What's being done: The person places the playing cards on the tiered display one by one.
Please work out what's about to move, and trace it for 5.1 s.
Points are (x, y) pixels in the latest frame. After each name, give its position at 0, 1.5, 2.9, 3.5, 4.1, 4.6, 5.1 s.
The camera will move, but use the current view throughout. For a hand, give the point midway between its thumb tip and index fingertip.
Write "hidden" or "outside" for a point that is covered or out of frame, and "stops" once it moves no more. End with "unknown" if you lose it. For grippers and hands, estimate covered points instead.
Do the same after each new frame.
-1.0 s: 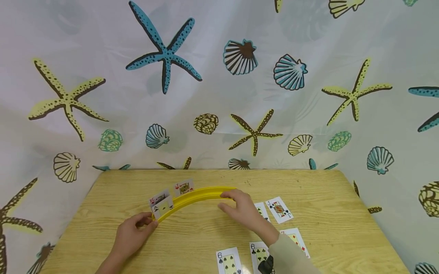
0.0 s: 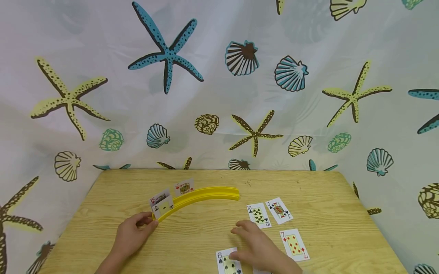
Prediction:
six of spades playing card: (229, 264) (230, 259) (222, 232) (212, 217) (200, 209) (195, 203) (191, 198)
right hand: (217, 231) (219, 242) (215, 215) (206, 203) (196, 196) (191, 191) (187, 188)

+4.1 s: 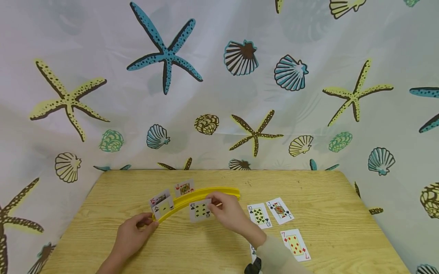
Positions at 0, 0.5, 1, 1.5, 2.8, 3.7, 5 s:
six of spades playing card: (200, 210) (195, 203) (191, 199) (188, 196) stops
right hand: (196, 196) (191, 191) (187, 188) (184, 186) (183, 186) (186, 184) (233, 184)

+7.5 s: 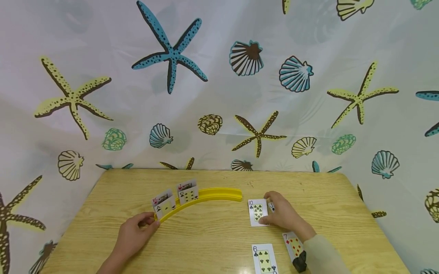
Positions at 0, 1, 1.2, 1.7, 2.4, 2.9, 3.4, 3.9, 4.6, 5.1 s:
ten of clubs playing card: (259, 212) (257, 205) (256, 202) (251, 195) (241, 191) (236, 187) (228, 185) (218, 181) (213, 180) (212, 181)
right hand: (245, 201) (247, 190) (246, 188) (241, 182) (233, 179) (227, 177) (220, 175) (212, 173) (207, 172) (206, 173)

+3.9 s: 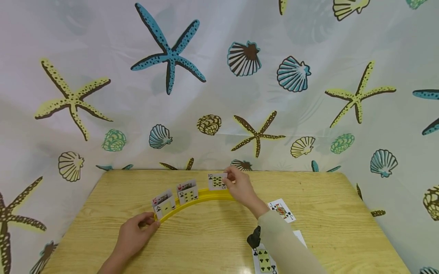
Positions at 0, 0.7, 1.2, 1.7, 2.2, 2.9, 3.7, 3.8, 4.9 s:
right hand: (211, 173) (206, 172) (205, 173) (205, 174) (204, 175) (205, 174) (238, 180) (240, 180) (263, 195)

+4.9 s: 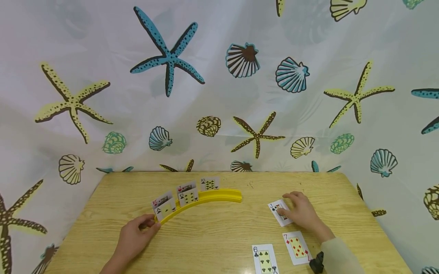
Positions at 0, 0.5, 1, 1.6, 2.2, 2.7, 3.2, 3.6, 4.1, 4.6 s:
jack of clubs playing card: (281, 212) (281, 212) (281, 212) (281, 212) (282, 212) (281, 207) (272, 198) (263, 196) (251, 195) (239, 194)
right hand: (263, 196) (262, 198) (262, 199) (262, 199) (262, 199) (264, 191) (258, 182) (248, 181) (238, 181) (227, 181)

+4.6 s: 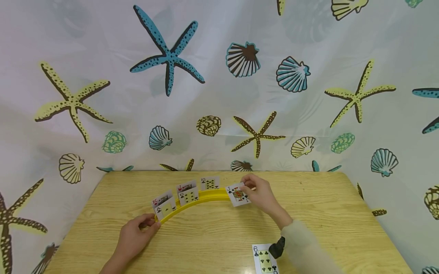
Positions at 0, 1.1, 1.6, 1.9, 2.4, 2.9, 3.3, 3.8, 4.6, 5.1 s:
jack of clubs playing card: (239, 194) (224, 190) (218, 189) (215, 190) (212, 190) stops
right hand: (228, 180) (217, 179) (212, 179) (209, 180) (206, 181) (206, 182) (206, 182) (206, 183) (211, 183) (223, 191)

